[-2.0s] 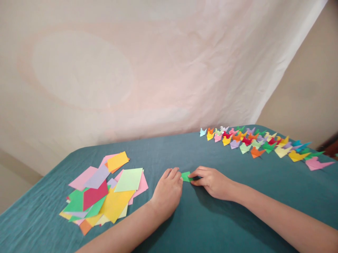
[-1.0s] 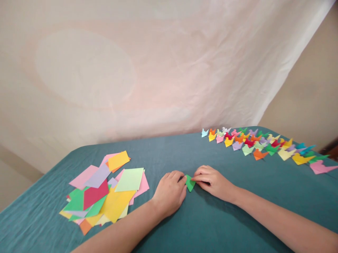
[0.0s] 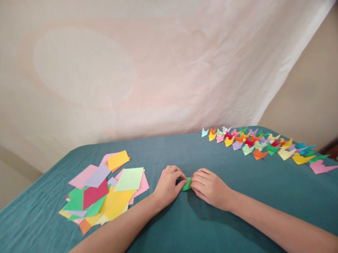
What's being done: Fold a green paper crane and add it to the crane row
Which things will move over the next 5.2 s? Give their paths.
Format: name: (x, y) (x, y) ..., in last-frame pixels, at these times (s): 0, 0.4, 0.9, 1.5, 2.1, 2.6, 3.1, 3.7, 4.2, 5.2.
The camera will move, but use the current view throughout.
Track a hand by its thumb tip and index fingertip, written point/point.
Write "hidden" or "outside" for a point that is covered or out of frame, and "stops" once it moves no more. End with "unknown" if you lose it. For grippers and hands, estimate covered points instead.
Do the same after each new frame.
left hand: (186, 182)/(186, 182) (184, 184)/(187, 182) (184, 186)/(187, 182) (186, 184)/(188, 182) (185, 190)/(187, 183) (188, 185)/(188, 182) (186, 183)/(188, 182) (188, 184)/(188, 182) (189, 186)/(188, 182) (188, 189)/(188, 182)

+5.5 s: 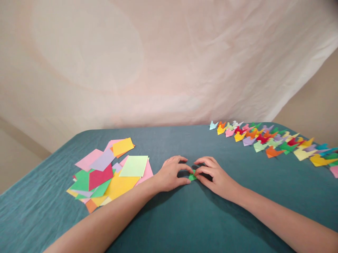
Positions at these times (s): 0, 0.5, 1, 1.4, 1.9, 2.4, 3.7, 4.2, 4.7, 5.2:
green folded paper: (193, 176) (194, 172) (194, 173) (194, 173) (192, 174) (194, 178) (203, 172) (206, 171) (204, 172) (204, 174)
left hand: (190, 183)/(194, 174) (182, 183)/(197, 183) (190, 185)/(195, 181) (190, 188)/(197, 182) (185, 191)/(194, 181) (188, 185)/(189, 183) (204, 180)/(203, 187) (198, 173)/(206, 188) (204, 179)/(203, 188) (205, 182)/(204, 190)
right hand: (199, 176)/(195, 178) (201, 183)/(194, 183) (200, 182)/(197, 180) (201, 181)/(199, 181) (199, 176)/(197, 171) (199, 178)/(199, 175) (207, 174)/(208, 181) (210, 170)/(213, 178) (207, 173)/(207, 178) (206, 174)/(208, 183)

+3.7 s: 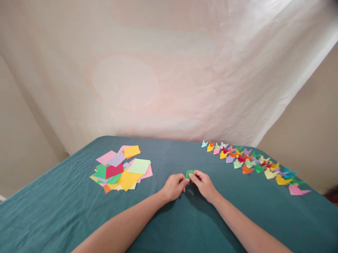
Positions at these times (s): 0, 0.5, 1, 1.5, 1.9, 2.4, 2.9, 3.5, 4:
green folded paper: (189, 174) (191, 173) (190, 174) (189, 176) (188, 176) (188, 179) (188, 178) (186, 176) (185, 182)
left hand: (189, 180)/(188, 187) (184, 172)/(190, 187) (189, 179)/(188, 186) (189, 181)/(188, 188) (188, 179)/(189, 187) (187, 176)/(187, 179) (186, 177)/(187, 179) (184, 172)/(184, 175) (186, 174)/(186, 178)
right hand: (191, 175)/(192, 181) (193, 172)/(195, 179) (191, 174)/(192, 180) (190, 175)/(192, 183) (192, 173)/(190, 175) (191, 175)/(189, 174) (189, 178)/(189, 179) (190, 176)/(189, 178) (187, 179)/(189, 183)

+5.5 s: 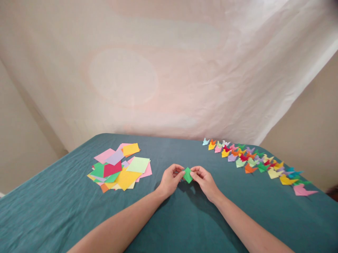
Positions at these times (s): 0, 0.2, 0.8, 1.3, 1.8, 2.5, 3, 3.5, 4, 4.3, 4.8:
left hand: (186, 173)/(184, 171) (185, 172)/(184, 171) (183, 170)/(184, 169) (183, 170)/(184, 170) (184, 172)/(185, 170) (189, 181)/(189, 170) (188, 182)/(187, 169) (187, 185)/(189, 169) (187, 183)/(189, 170) (190, 182)/(188, 175) (185, 175)/(189, 172)

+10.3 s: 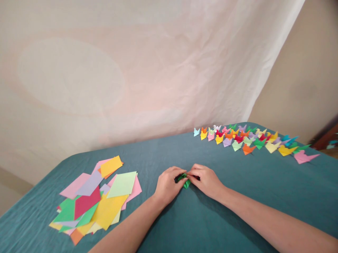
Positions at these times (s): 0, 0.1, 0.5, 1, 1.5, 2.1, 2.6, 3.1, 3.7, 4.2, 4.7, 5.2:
left hand: (186, 178)/(189, 173) (186, 179)/(189, 173) (183, 180)/(189, 176) (184, 181)/(189, 178) (184, 182)/(189, 178) (184, 189)/(190, 178) (179, 187)/(189, 180) stops
right hand: (189, 176)/(186, 178) (189, 176)/(186, 178) (190, 177)/(187, 178) (190, 177)/(188, 179) (192, 177)/(188, 179) (195, 179)/(190, 181) (192, 181)/(187, 182) (193, 181)/(188, 184) (192, 183)/(189, 188) (189, 189)/(192, 193) (195, 183)/(187, 189) (192, 181)/(189, 184)

